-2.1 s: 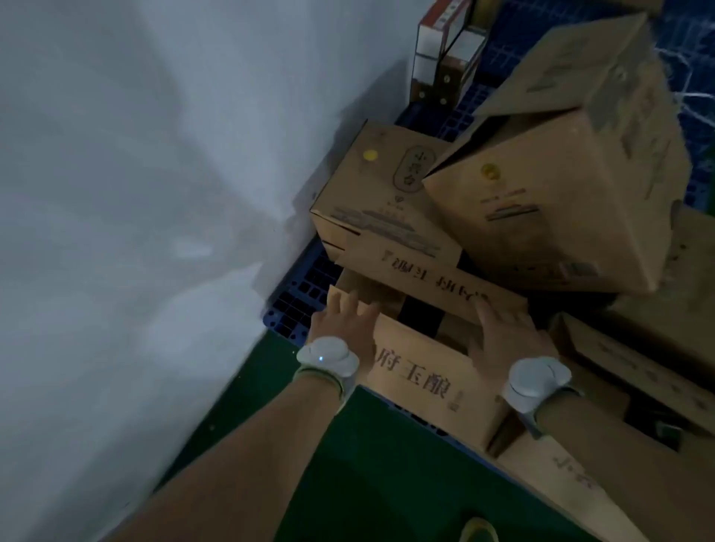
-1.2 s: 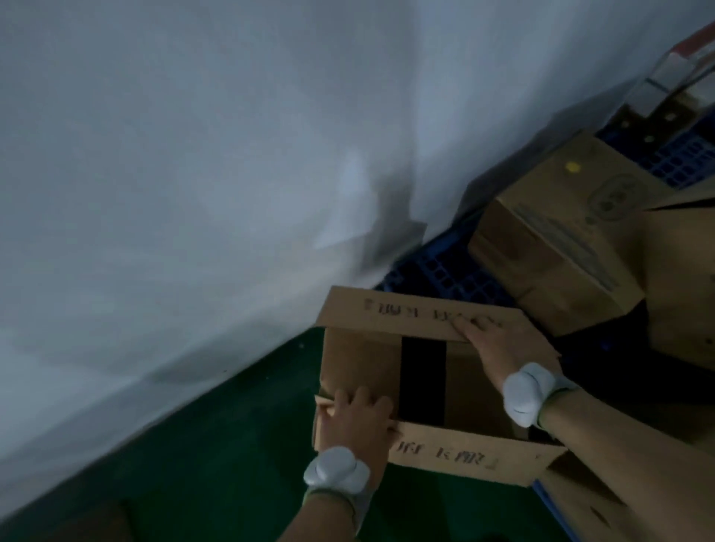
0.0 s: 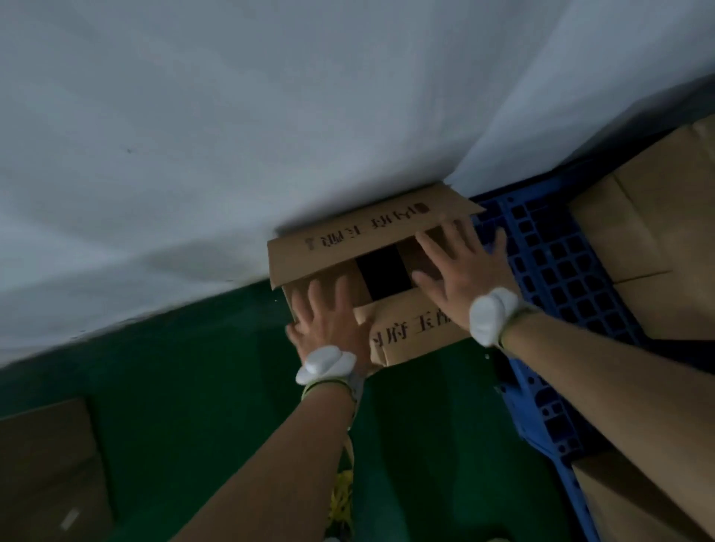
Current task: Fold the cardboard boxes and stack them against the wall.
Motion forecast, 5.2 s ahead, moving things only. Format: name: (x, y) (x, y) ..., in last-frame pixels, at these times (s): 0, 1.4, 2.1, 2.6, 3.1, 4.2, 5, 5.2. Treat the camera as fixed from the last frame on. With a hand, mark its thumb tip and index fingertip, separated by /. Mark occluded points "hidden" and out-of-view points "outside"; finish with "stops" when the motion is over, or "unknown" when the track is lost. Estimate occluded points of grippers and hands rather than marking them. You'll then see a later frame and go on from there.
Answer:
small cardboard box with dark lettering: (378, 279) (368, 276) (362, 270) (362, 270) (362, 270) (362, 270) hidden hidden
cardboard box with blue lettering: (631, 503) (631, 503) (631, 503) (631, 503) outside outside (594, 284) (430, 232)
left hand: (370, 316)/(342, 277) (398, 326)/(371, 277) outside outside outside outside unknown
right hand: (416, 274)/(420, 233) (442, 322)/(466, 289) outside outside outside outside unknown

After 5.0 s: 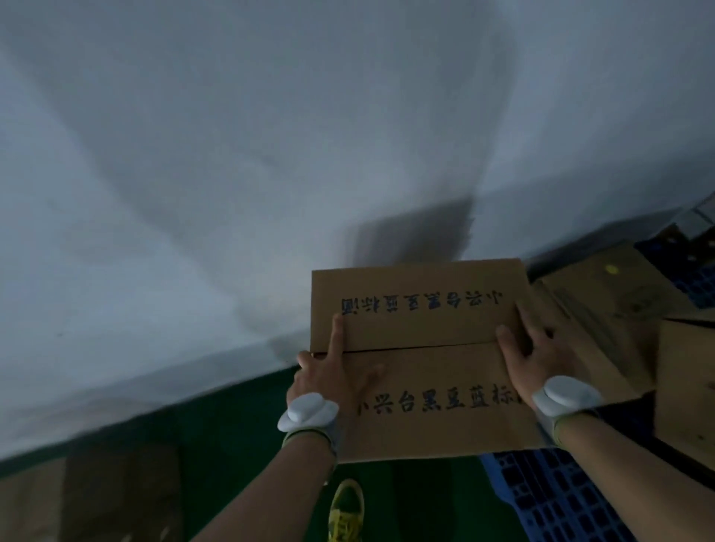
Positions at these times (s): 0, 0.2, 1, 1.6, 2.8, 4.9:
cardboard box with blue lettering: (425, 352) (368, 335) (360, 332) (358, 333) (398, 398) (398, 398)
large cardboard box with red logo: (687, 386) (687, 386) (687, 386) (687, 386) (687, 386) outside
left hand: (384, 361)/(337, 308) (335, 350)/(286, 305) (336, 346)/(302, 320) (334, 345)/(296, 318) outside outside
right hand: (499, 328)/(520, 297) (439, 303)/(458, 274) (414, 308)/(428, 284) (411, 313)/(429, 286) outside outside

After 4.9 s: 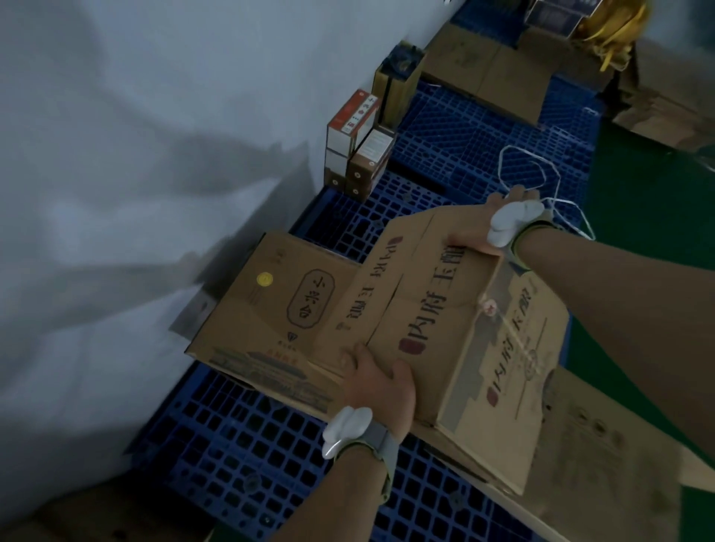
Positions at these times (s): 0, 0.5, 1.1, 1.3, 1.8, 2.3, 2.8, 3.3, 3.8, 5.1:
large cardboard box with red logo: (447, 330) (442, 314) (391, 277) (174, 263) outside outside outside outside outside outside
left hand: (391, 350)/(351, 333) (397, 387)/(355, 370) unknown
right hand: (448, 237)/(491, 205) (518, 241)/(586, 218) unknown

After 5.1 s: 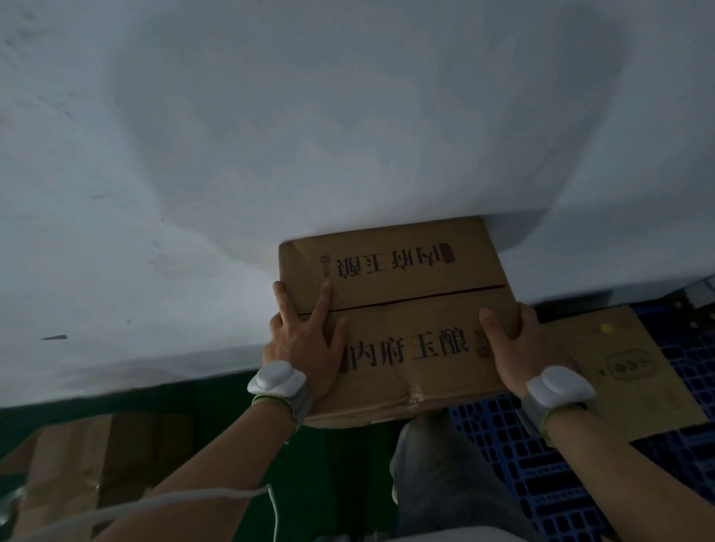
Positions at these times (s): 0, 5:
large cardboard box with red logo: (397, 318) (445, 425)
left hand: (346, 318)/(326, 278) outside
right hand: (484, 310)/(508, 301) outside

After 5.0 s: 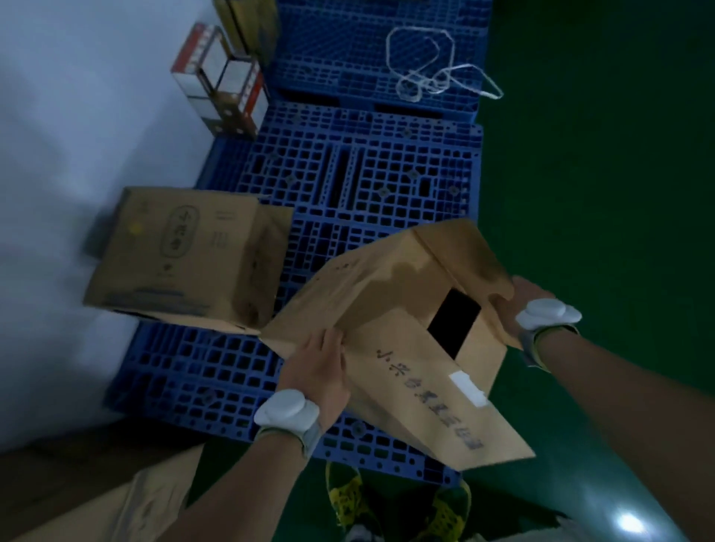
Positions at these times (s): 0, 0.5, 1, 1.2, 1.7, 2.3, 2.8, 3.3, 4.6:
cardboard box with white sticker: (402, 335) (333, 328) (350, 328) (352, 330) (350, 333) (382, 399) (362, 502) outside outside
left hand: (343, 348)/(338, 335) (317, 401)/(305, 361) (287, 350)/(279, 321) (280, 321)/(273, 297) (291, 282)/(264, 260) (310, 351)/(268, 346) outside outside outside
right hand: (495, 295)/(511, 286) (361, 326)/(366, 298) (323, 357)/(357, 321) (338, 353)/(359, 322) (350, 340)/(393, 340) (429, 387)/(472, 423) (363, 514)/(434, 479) outside outside

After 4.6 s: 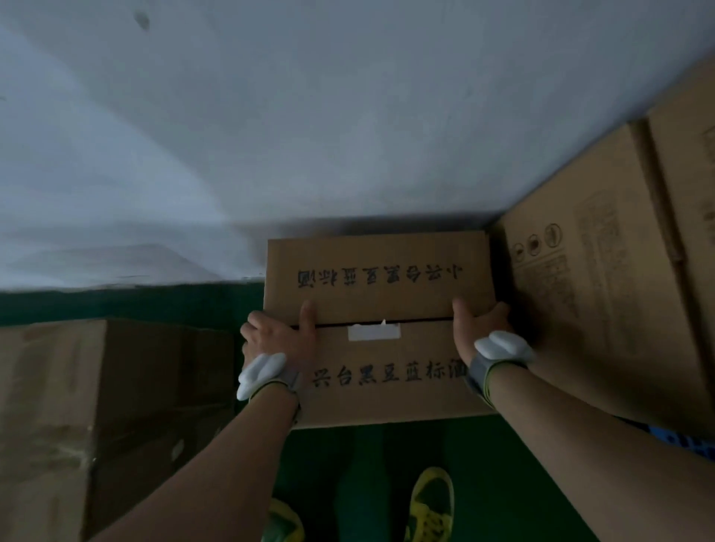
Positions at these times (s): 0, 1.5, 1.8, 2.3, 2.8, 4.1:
cardboard box with white sticker: (382, 324) (398, 319) (416, 313) stops
plain taped cardboard box: (101, 425) (101, 425) (101, 425) (101, 425) (112, 425) (165, 477)
left hand: (306, 299)/(259, 319) (325, 316)/(274, 293) (271, 339)/(240, 306) (98, 415)/(74, 370) (42, 509)/outside outside
right hand: (459, 296)/(501, 305) (390, 330)/(432, 296) (343, 341)/(370, 301) (171, 382)/(195, 324) (30, 388)/(36, 301) outside

